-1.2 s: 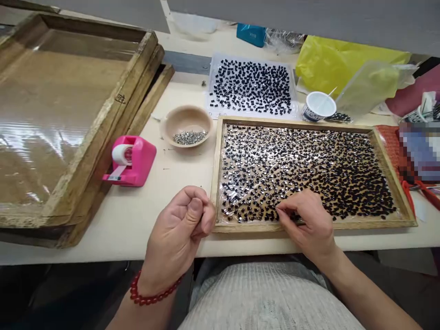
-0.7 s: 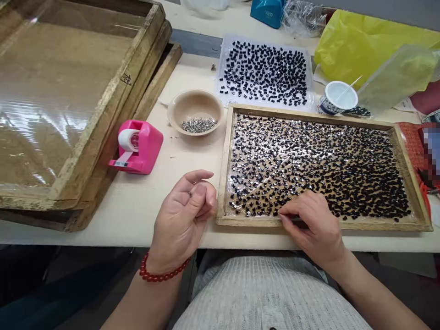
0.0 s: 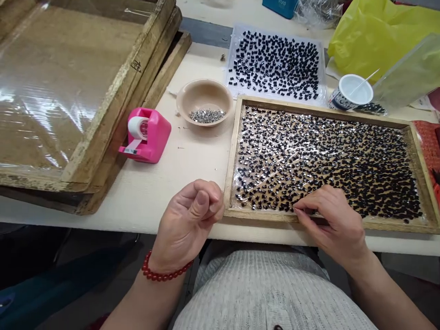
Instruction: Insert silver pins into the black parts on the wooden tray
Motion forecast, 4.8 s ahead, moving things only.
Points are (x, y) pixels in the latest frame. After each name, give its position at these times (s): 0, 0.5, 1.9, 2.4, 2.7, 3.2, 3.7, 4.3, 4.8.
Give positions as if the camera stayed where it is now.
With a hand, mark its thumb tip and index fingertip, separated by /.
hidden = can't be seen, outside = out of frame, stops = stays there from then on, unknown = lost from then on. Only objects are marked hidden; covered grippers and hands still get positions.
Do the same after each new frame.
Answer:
bunch of silver pins: hidden hidden hidden (254, 243) (255, 243) (249, 241) (243, 238) (237, 242) (231, 255)
left hand: (211, 190)/(218, 203) (209, 189)/(207, 218) (220, 210)/(221, 228) (280, 254)/(272, 258) (283, 254)/(277, 257) (280, 244)/(284, 255) (269, 244)/(264, 253) (262, 245)/(253, 255) (262, 265)/(247, 269)
right hand: (300, 208)/(298, 212) (298, 210)/(296, 213) (292, 204)/(292, 209) (288, 254)/(286, 252) (291, 252)/(287, 257) (299, 226)/(299, 234) (289, 206)/(290, 212) (291, 207)/(291, 213) (243, 198)/(247, 203)

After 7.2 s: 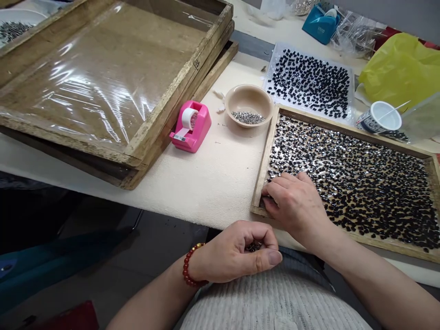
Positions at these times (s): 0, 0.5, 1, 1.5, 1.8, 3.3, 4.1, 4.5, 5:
bunch of silver pins: (254, 247) (254, 233) (272, 232) (260, 245) (257, 244) (255, 244) (252, 243) stops
left hand: (283, 257)/(269, 263) (279, 237)/(272, 246) (298, 237)/(293, 241) (290, 256)/(284, 262) (286, 256)/(280, 260) (283, 255)/(278, 260) (280, 252)/(275, 258) stops
right hand: (268, 194)/(269, 199) (286, 205)/(285, 208) (301, 239)/(298, 240) (283, 200)/(272, 197) (276, 197)/(276, 198) (282, 197)/(271, 195) (282, 196)/(274, 195) (279, 199)/(269, 200) (279, 200)/(270, 202)

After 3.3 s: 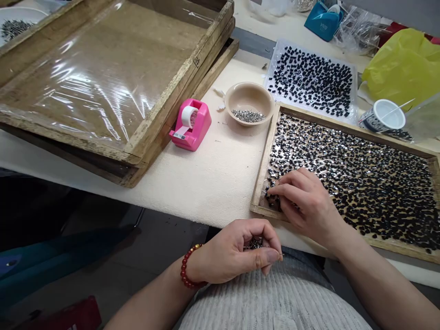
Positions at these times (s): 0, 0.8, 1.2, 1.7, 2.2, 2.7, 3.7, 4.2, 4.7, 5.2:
bunch of silver pins: (254, 243) (251, 242) (251, 242) (249, 242) (250, 242) (248, 243) (246, 242) (247, 243) (244, 242) (244, 243)
left hand: (282, 254)/(278, 259) (279, 251)/(274, 257) (278, 251)/(273, 257) (277, 252)/(271, 257) (277, 253)/(272, 258) (275, 253)/(270, 257) (273, 249)/(270, 255) (274, 251)/(270, 256) (271, 251)/(266, 256) (271, 252)/(266, 257)
right hand: (282, 196)/(271, 194) (282, 195)/(274, 194) (279, 198)/(268, 199) (279, 199)/(269, 201) (273, 191)/(268, 192) (270, 191)/(272, 194) (283, 193)/(280, 192) (273, 190)/(274, 192) (273, 189)/(274, 192) (273, 189)/(277, 195)

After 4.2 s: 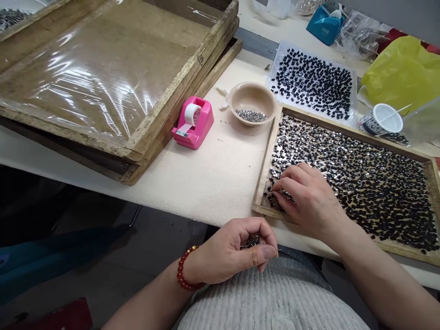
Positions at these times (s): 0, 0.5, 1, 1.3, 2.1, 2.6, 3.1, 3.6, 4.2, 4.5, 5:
bunch of silver pins: (250, 242) (247, 241) (247, 242) (247, 242) (246, 243) (246, 243) (246, 243) (245, 243) (258, 232) (264, 226) (266, 226)
left hand: (278, 250)/(273, 256) (275, 250)/(270, 255) (274, 251)/(269, 257) (275, 251)/(269, 256) (273, 251)/(268, 257) (274, 252)/(268, 257) (273, 252)/(268, 258) (273, 252)/(268, 257) (276, 223)/(274, 234) (293, 230)/(286, 237) (294, 230)/(287, 238)
right hand: (276, 190)/(276, 192) (275, 189)/(276, 192) (275, 189)/(279, 195) (277, 188)/(278, 193) (276, 190)/(279, 196) (279, 188)/(278, 191) (275, 190)/(278, 197) (275, 190)/(279, 195) (295, 205)/(295, 209) (295, 226)/(297, 230) (301, 240)/(299, 232)

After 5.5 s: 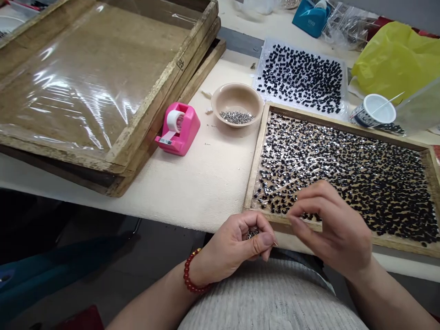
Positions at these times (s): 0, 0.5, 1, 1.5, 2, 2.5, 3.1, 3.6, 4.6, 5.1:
bunch of silver pins: (252, 234) hidden hidden hidden (265, 240) (283, 243) (281, 246) (280, 241) (279, 237) (292, 236)
left hand: (278, 235)/(270, 244) (263, 228)/(255, 252) (262, 230)/(255, 252) (264, 232)/(259, 246) (296, 253)/(284, 253) (320, 260)/(301, 262) (320, 270)/(295, 269) (317, 263)/(294, 266) (308, 247)/(295, 253) (330, 255)/(306, 252)
right hand: (291, 214)/(290, 218) (271, 196)/(271, 201) (271, 197)/(271, 200) (274, 197)/(271, 199) (299, 244)/(295, 248) (317, 254)/(315, 256) (322, 210)/(322, 211) (322, 213)/(320, 214) (315, 208)/(312, 210) (324, 248)/(318, 240)

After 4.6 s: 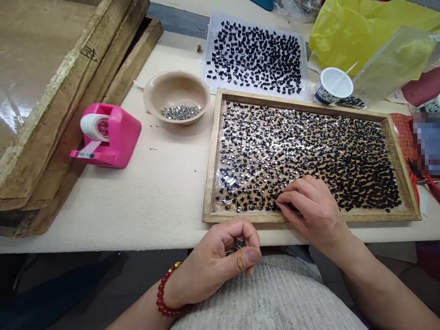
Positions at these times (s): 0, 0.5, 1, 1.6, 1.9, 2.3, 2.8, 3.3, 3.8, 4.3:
bunch of silver pins: (236, 245) (247, 242) (250, 237) (244, 240) (241, 240) (236, 242) (265, 245) (270, 237) (273, 245) hidden
left hand: (265, 251)/(256, 258) (283, 258)/(265, 256) (287, 253)/(270, 250) (266, 235)/(264, 260) (260, 229)/(270, 245) (268, 243)/(261, 263) (316, 283)/(281, 271) (318, 255)/(284, 264) (325, 266)/(285, 277) (304, 242)/(297, 262)
right hand: (281, 201)/(279, 203) (283, 248)/(275, 241) (285, 241)/(281, 247) (278, 192)/(280, 197) (276, 191)/(279, 197) (279, 194)/(279, 197) (295, 257)/(286, 256) (299, 245)/(300, 247) (305, 254)/(302, 256) (304, 222)/(304, 223)

